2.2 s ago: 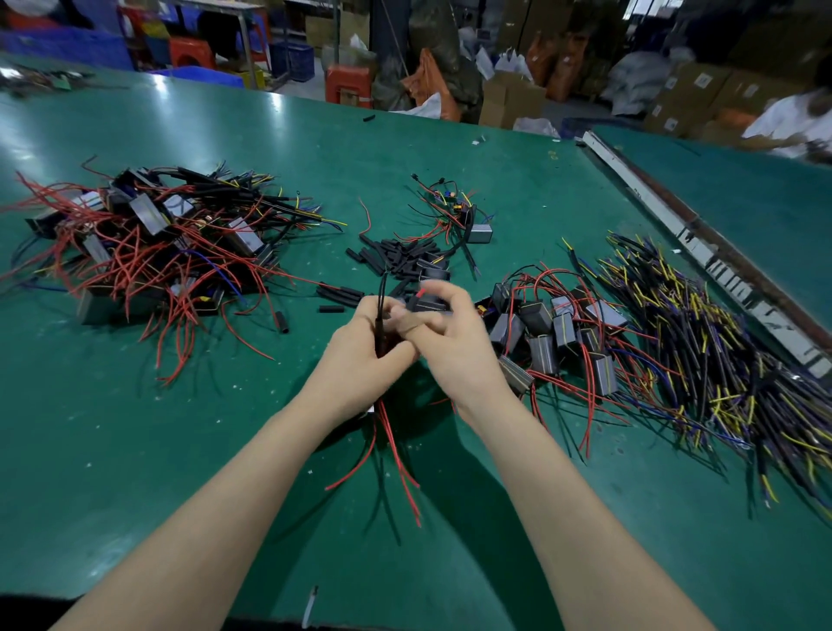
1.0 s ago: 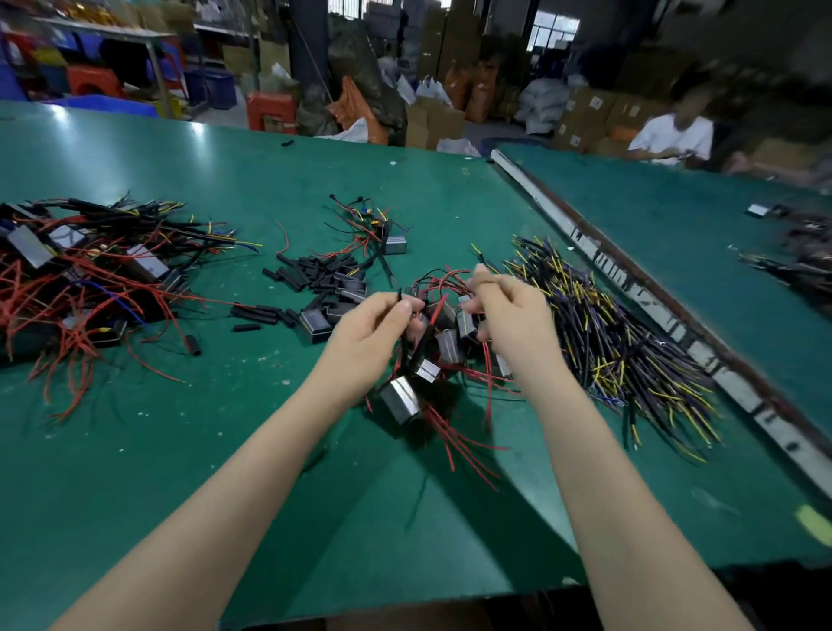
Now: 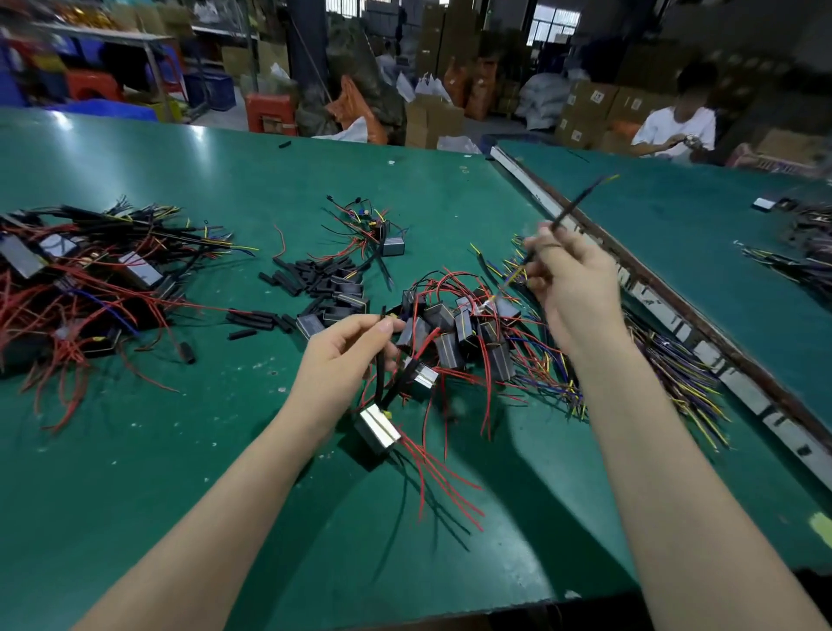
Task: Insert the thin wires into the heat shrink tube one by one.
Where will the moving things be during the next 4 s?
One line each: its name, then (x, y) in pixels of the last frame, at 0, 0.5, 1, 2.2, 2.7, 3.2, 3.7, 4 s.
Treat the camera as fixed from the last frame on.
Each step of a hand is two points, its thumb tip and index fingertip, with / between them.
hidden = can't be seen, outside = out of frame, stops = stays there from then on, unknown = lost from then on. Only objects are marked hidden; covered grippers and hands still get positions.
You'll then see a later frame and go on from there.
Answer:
silver module with red and black wires: (377, 428) (342, 416) (341, 424) (341, 425) (340, 425) (338, 423) stops
black sleeved cable with colored leads: (555, 224) (457, 253) (454, 265) (443, 277) (440, 277) (436, 270) (438, 268) (464, 267)
left hand: (387, 321)/(407, 324) (376, 317)/(396, 319) (389, 325)/(399, 325) (386, 321)/(394, 310) (383, 322)/(388, 320) (359, 310)/(368, 317) (359, 310)/(367, 316) (398, 332)/(394, 336)
right hand: (543, 235)/(541, 228) (446, 265)/(447, 255) (446, 268)/(470, 263) (455, 261)/(436, 266) (440, 269)/(424, 277) (390, 293)/(397, 286) (385, 302)/(392, 288) (421, 276)/(431, 266)

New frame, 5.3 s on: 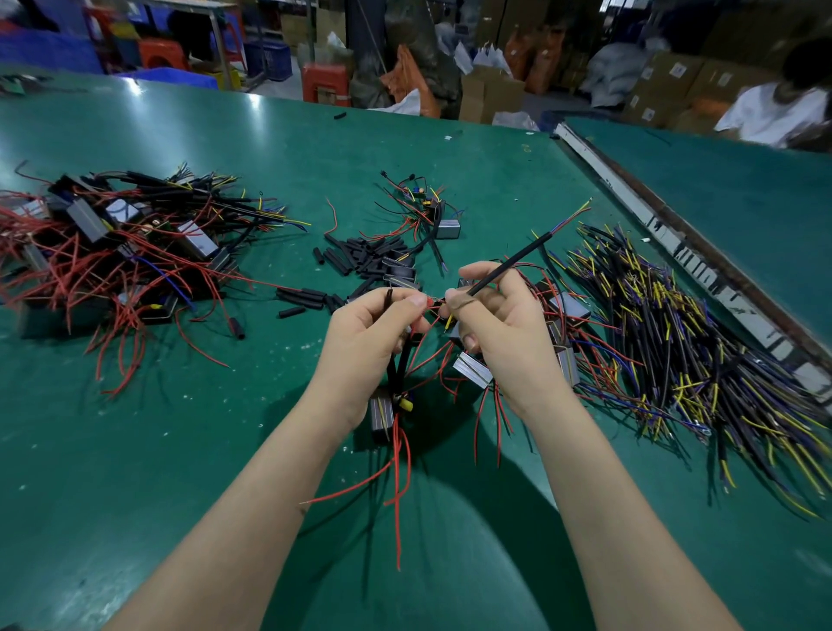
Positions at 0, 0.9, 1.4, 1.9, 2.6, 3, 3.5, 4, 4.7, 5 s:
black sleeved cable with colored leads: (508, 263) (505, 261) (507, 259) (516, 257) (503, 268) (502, 277) (518, 269) (504, 285) (513, 274) (513, 273)
left hand: (422, 296)/(432, 305) (416, 290)/(424, 314) (424, 302)/(424, 320) (438, 315)/(440, 329) (443, 329)/(441, 341) (449, 329)/(456, 347) (443, 320)/(457, 346) (442, 332)/(449, 352) (412, 293)/(420, 302) (414, 294)/(426, 306)
right hand: (449, 292)/(462, 277) (435, 294)/(451, 273) (430, 292)/(447, 273) (439, 296)/(462, 278) (435, 307)/(453, 294) (440, 304)/(448, 298) (449, 297)/(464, 283) (439, 309)/(446, 299) (440, 300)/(472, 282) (439, 305)/(473, 283)

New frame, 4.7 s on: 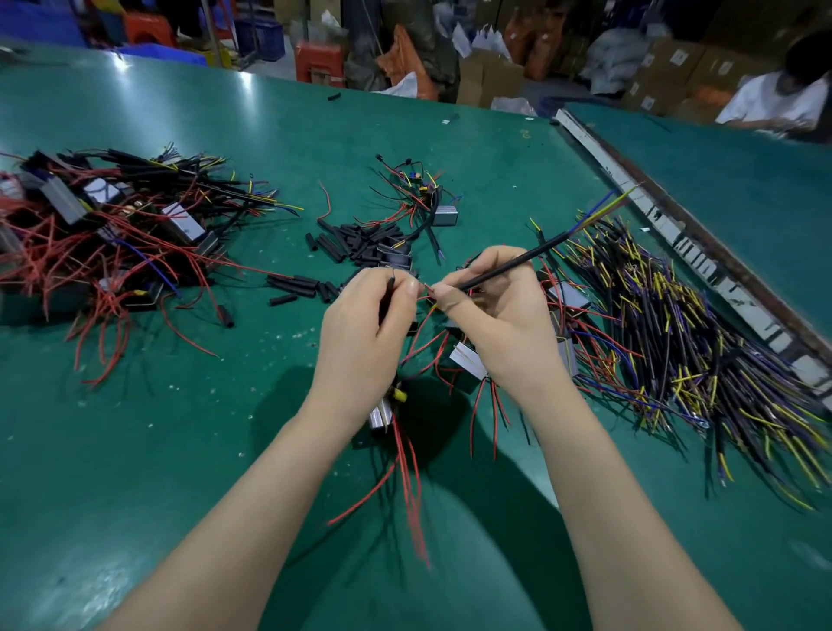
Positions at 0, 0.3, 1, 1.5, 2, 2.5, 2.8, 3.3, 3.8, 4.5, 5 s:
black sleeved cable with colored leads: (514, 261) (513, 260) (523, 255) (507, 266) (507, 267) (514, 257) (525, 254) (533, 268) (519, 270) (524, 277) (524, 276)
left hand: (408, 281)/(416, 289) (409, 282)/(422, 295) (412, 282)/(424, 290) (410, 281)/(423, 289) (412, 281)/(423, 291) (422, 291)/(427, 300) (435, 304)/(438, 316) (431, 300)/(434, 316) (417, 286)/(425, 299) (410, 279)/(423, 292) (425, 293)/(427, 284)
right hand: (437, 288)/(470, 270) (436, 294)/(471, 271) (447, 278)/(482, 259) (446, 278)/(473, 261) (445, 281)/(473, 265) (445, 280)/(477, 257) (450, 281)/(492, 261) (451, 279)/(490, 264) (440, 295)/(483, 279) (446, 277)/(488, 275) (444, 280)/(486, 278)

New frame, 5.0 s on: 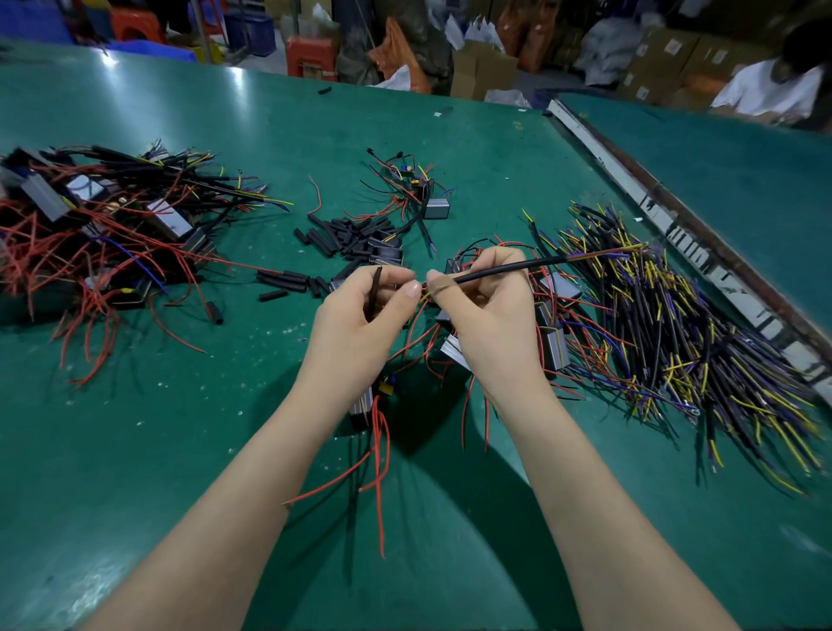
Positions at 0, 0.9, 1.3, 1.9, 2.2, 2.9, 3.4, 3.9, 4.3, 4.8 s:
black sleeved cable with colored leads: (512, 267) (512, 267) (511, 266) (510, 264) (513, 263) (500, 264) (496, 269) (497, 270) (491, 269) (486, 258)
left hand: (414, 285)/(415, 277) (417, 282)/(418, 279) (411, 278)/(419, 282) (394, 268)/(415, 272) (403, 281)/(410, 282) (405, 280)/(411, 285) (401, 279)/(412, 290) (399, 280)/(412, 289) (401, 282)/(410, 287) (410, 308)/(415, 309)
right hand: (433, 272)/(475, 269) (433, 267)/(475, 265) (430, 271)/(474, 265) (435, 268)/(474, 262) (438, 270)/(474, 264) (422, 278)/(457, 265) (420, 278)/(450, 266) (418, 277)/(451, 262) (423, 275)/(457, 272) (428, 292)/(448, 275)

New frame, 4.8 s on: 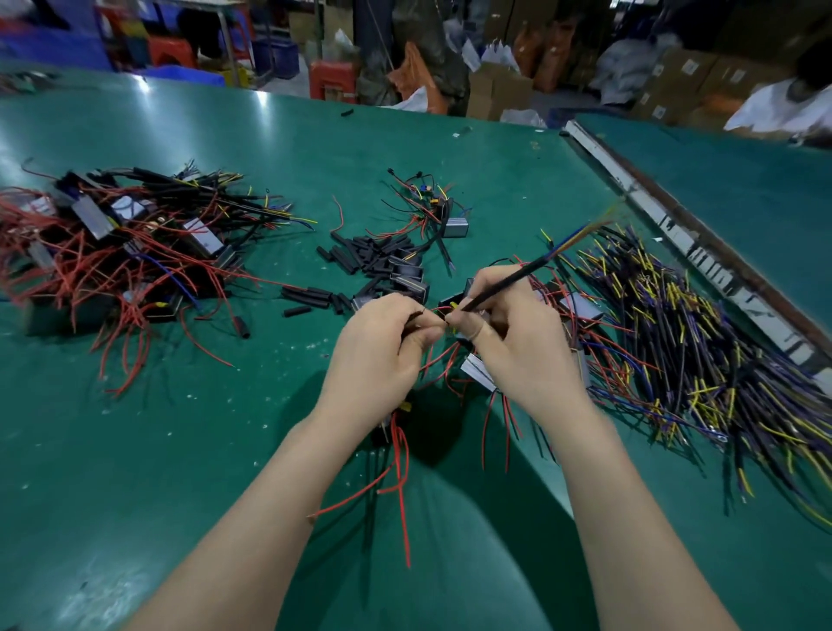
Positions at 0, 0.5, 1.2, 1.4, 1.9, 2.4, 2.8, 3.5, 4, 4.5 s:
black sleeved cable with colored leads: (510, 280) (518, 276) (485, 309) (501, 289) (509, 292) (515, 287) (518, 282) (521, 284) stops
left hand: (433, 327)/(438, 328) (442, 323)/(445, 325) (421, 317)/(420, 313) (418, 308)/(418, 318) (425, 306)/(437, 311) (425, 300)/(439, 303) (424, 298)/(437, 307) (424, 295)/(433, 304) stops
right hand: (451, 313)/(472, 296) (452, 301)/(472, 285) (430, 317)/(441, 309) (436, 314)/(455, 301) (440, 314)/(459, 286) (441, 309)/(470, 285) (446, 302)/(472, 276) (451, 304)/(478, 278) (450, 315)/(472, 278) (458, 310)/(478, 278)

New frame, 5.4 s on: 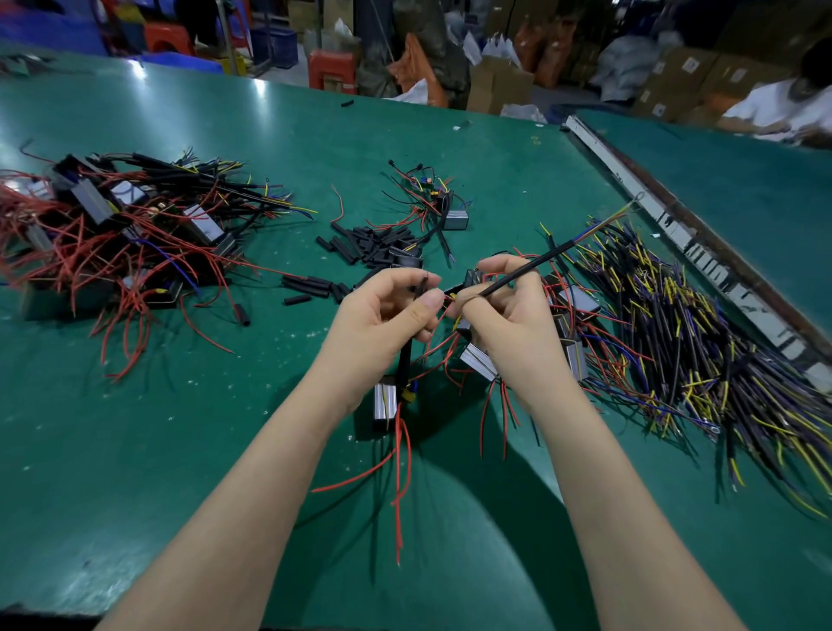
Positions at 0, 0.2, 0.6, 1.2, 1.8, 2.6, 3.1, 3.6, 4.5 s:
silver module with red and black wires: (385, 403) (383, 403) (386, 404) (385, 405) (385, 405) (381, 406) (388, 414) (399, 420) (394, 404)
black sleeved cable with colored leads: (528, 267) (527, 267) (529, 269) (530, 276) (521, 288) (533, 260) (505, 274) (488, 267) (515, 260)
left hand: (436, 293)/(439, 281) (439, 304)/(441, 284) (443, 304)/(446, 271) (441, 303)/(447, 280) (441, 300)/(449, 287) (437, 303)/(452, 298) (433, 307)/(434, 317) (412, 295)/(424, 293) (420, 287)/(439, 288)
right hand: (462, 301)/(479, 267) (463, 302)/(477, 266) (467, 297)/(482, 270) (471, 296)/(482, 276) (467, 298)/(475, 287) (467, 283)/(493, 255) (448, 301)/(451, 262) (426, 304)/(456, 271) (448, 294)/(483, 261)

